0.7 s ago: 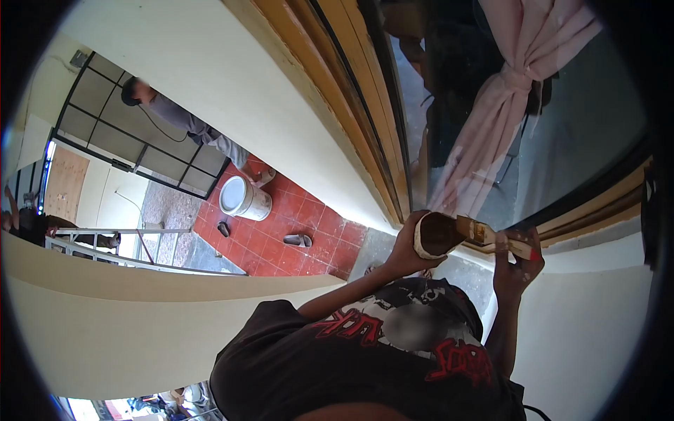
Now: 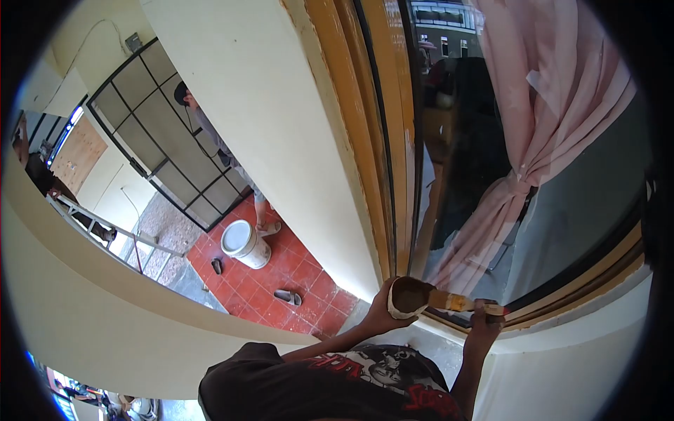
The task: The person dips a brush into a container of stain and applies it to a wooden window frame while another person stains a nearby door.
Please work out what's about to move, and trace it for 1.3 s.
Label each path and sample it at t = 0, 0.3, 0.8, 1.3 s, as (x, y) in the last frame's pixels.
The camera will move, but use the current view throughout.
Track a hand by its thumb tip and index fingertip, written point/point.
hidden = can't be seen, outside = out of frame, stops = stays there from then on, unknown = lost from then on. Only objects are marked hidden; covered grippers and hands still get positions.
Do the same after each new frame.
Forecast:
wooden paintbrush with red tip: (467, 305) (454, 274) (429, 109) (421, 118)
small white stain container: (408, 298) (374, 288) (339, 283) (340, 280)
left hand: (416, 319)/(403, 278) (387, 309)/(370, 271) (357, 304)/(343, 270) (358, 302)/(345, 268)
right hand: (479, 301)/(478, 305) (467, 272)/(468, 277) (432, 112)/(439, 110) (411, 117)/(423, 113)

